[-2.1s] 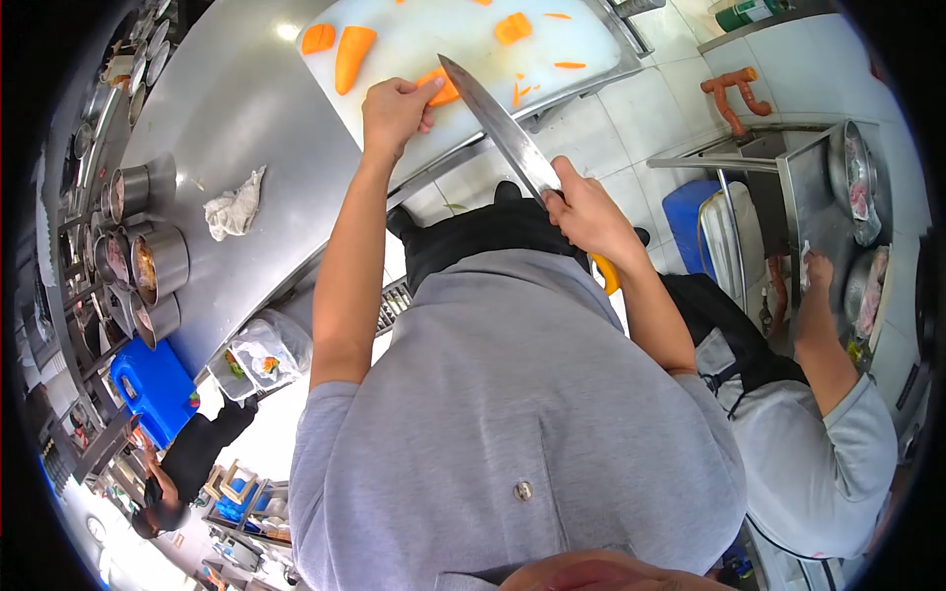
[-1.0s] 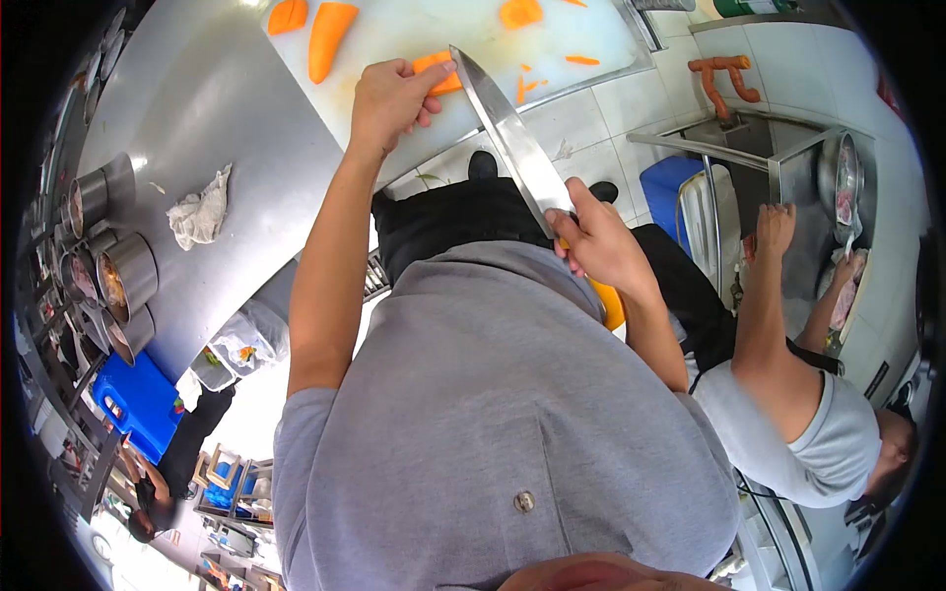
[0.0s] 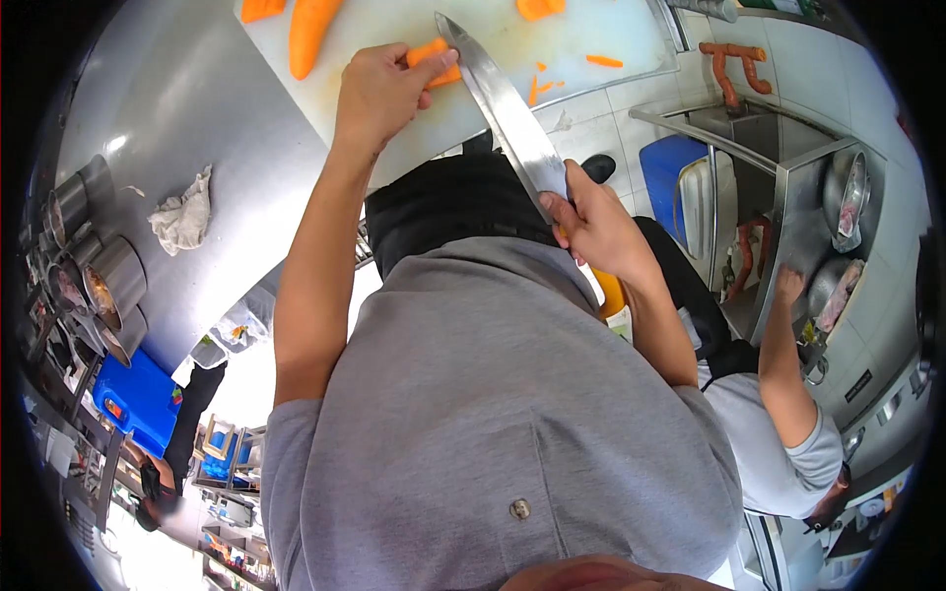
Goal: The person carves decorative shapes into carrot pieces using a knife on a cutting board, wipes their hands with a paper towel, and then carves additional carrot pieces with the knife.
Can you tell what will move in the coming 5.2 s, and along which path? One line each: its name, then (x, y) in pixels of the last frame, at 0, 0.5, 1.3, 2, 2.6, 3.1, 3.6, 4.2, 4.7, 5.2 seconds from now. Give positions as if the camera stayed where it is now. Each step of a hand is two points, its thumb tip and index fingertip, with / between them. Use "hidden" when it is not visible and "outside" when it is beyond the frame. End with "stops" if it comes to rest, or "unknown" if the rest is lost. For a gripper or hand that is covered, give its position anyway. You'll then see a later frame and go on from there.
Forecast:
large knife with yellow handle: (522, 136) (515, 136) (517, 149) (505, 150) (542, 169) (542, 175) (548, 185) (548, 181) stops
half-round carrot piece: (433, 64) (433, 62) (433, 63) (433, 60) (471, 81) stops
left hand: (456, 59)/(425, 87) (452, 55)/(420, 89) (452, 49)/(432, 75) (447, 50)/(422, 89) (488, 74)/(457, 99) (499, 77)/(460, 102) (500, 77)/(462, 97) stops
right hand: (544, 199)/(565, 201) (538, 201)/(554, 197) (533, 193)/(545, 187) (522, 197)/(532, 185) (551, 214)/(555, 221) (555, 222)/(556, 223) (562, 233)/(572, 244) (565, 231)/(571, 239) (563, 230)/(562, 234) (557, 228)/(554, 228)

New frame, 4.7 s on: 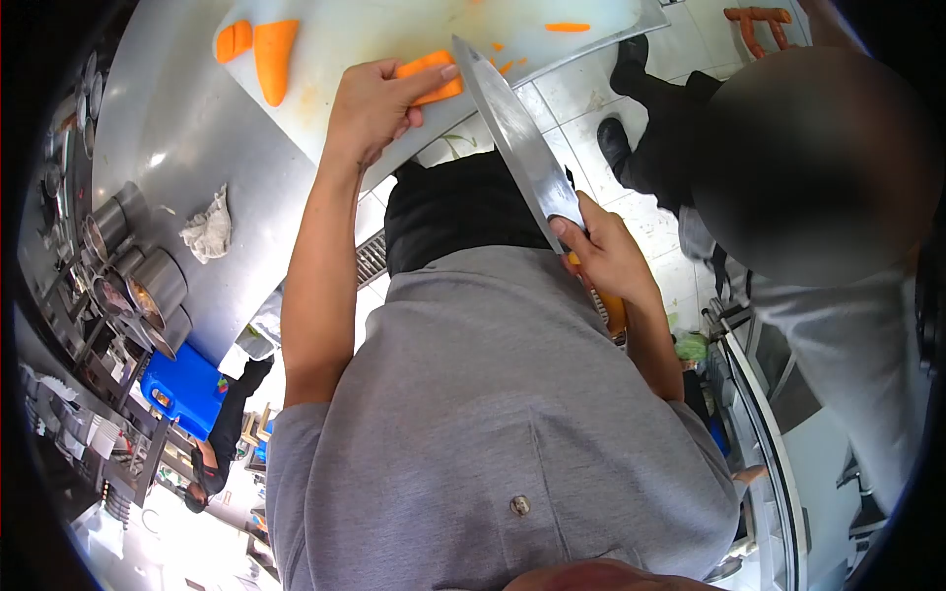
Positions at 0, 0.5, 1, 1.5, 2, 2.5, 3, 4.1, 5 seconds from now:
large knife with yellow handle: (534, 165) (529, 165) (524, 149) (513, 124) (504, 117) (493, 125) (525, 93) (530, 148) (504, 146)
half-round carrot piece: (430, 77) (429, 77) (429, 79) (429, 79) (427, 78) (427, 77) (377, 71) (410, 85) (407, 86)
small carrot slice: hidden hidden hidden hidden hidden hidden (461, 13) (380, 22) (380, 22)
left hand: (454, 68)/(428, 93) (453, 67)/(427, 92) (449, 69)/(428, 94) (453, 72)/(432, 94) (451, 70)/(431, 92) (447, 64)/(425, 97) (359, 45)/(376, 87) (421, 68)/(387, 115) (430, 69)/(398, 106)
right hand: (553, 219)/(556, 222) (547, 217)/(550, 216) (542, 203)/(547, 201) (525, 166)/(524, 162) (519, 152)/(532, 163) (497, 158)/(499, 153) (528, 137)/(530, 126) (549, 196)/(551, 191) (518, 179)/(526, 187)

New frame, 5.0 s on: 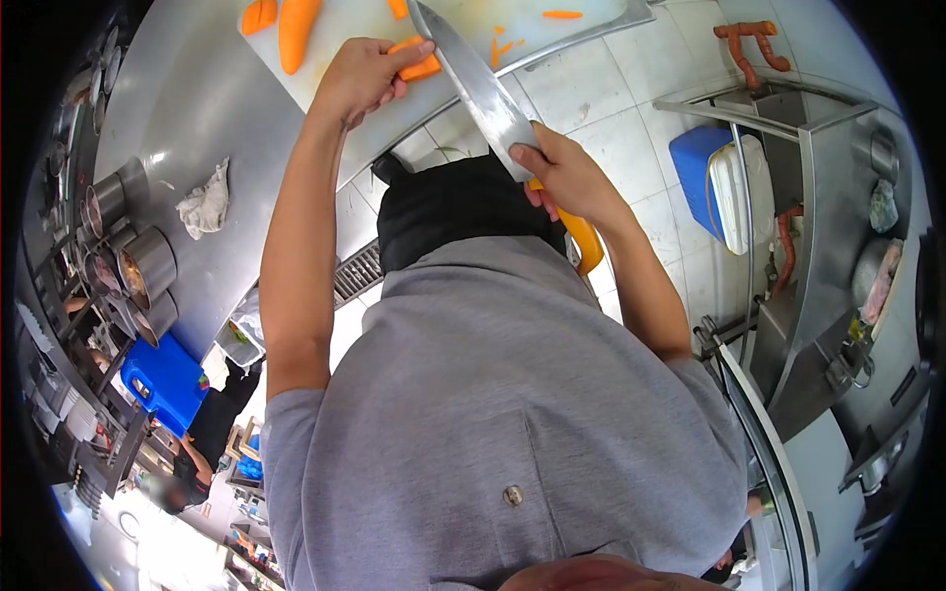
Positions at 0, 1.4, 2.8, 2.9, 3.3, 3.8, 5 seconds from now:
large knife with yellow handle: (500, 120) (442, 43) (539, 78) (536, 76) (515, 119) (510, 137) (502, 137)
half-round carrot piece: (414, 59) (379, 37) (359, 65) (355, 65) (407, 65) stops
thin carrot sliver: hidden hidden (497, 56) (496, 54) (466, 89) (458, 115) (455, 113)
left hand: (436, 45)/(404, 79) (361, 16)/(386, 49) (366, 82)/(339, 53) (366, 80)/(334, 49) (412, 65)/(393, 75) (413, 58)/(396, 84) (409, 55)/(401, 78)
right hand: (512, 149)/(520, 160) (488, 98)/(477, 63) (564, 150)/(562, 127) (562, 147)/(560, 126) (541, 173)/(541, 168) (546, 181)/(556, 185) (535, 192)/(554, 182)

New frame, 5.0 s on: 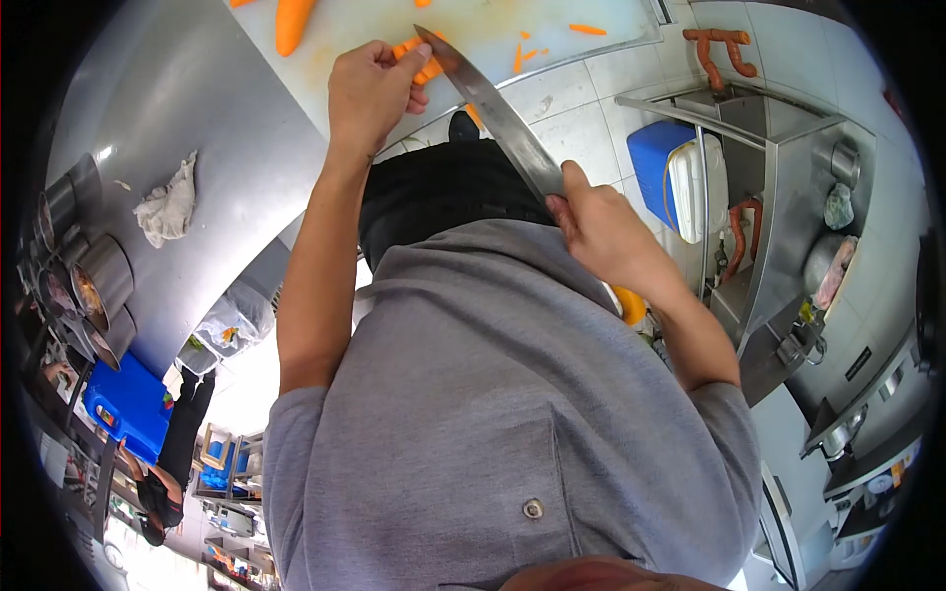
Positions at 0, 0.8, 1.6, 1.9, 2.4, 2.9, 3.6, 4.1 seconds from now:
large knife with yellow handle: (520, 145) (583, 137) (534, 153) (530, 137) (516, 117) (519, 113) (512, 119) (509, 120)
half-round carrot piece: (418, 61) (430, 54) (456, 58) stops
thin carrot sliver: (473, 115) (533, 74) (495, 122) (488, 103) (478, 84) stops
left hand: (430, 47)/(414, 70) (432, 45)/(414, 69) (471, 51)/(441, 71) stops
right hand: (552, 202)/(568, 193) (587, 188)/(597, 196) (554, 193)/(546, 198) (548, 175)/(539, 184) (531, 150)/(519, 156) (533, 143)/(539, 160) (517, 148)/(534, 156) (514, 146)/(520, 153)

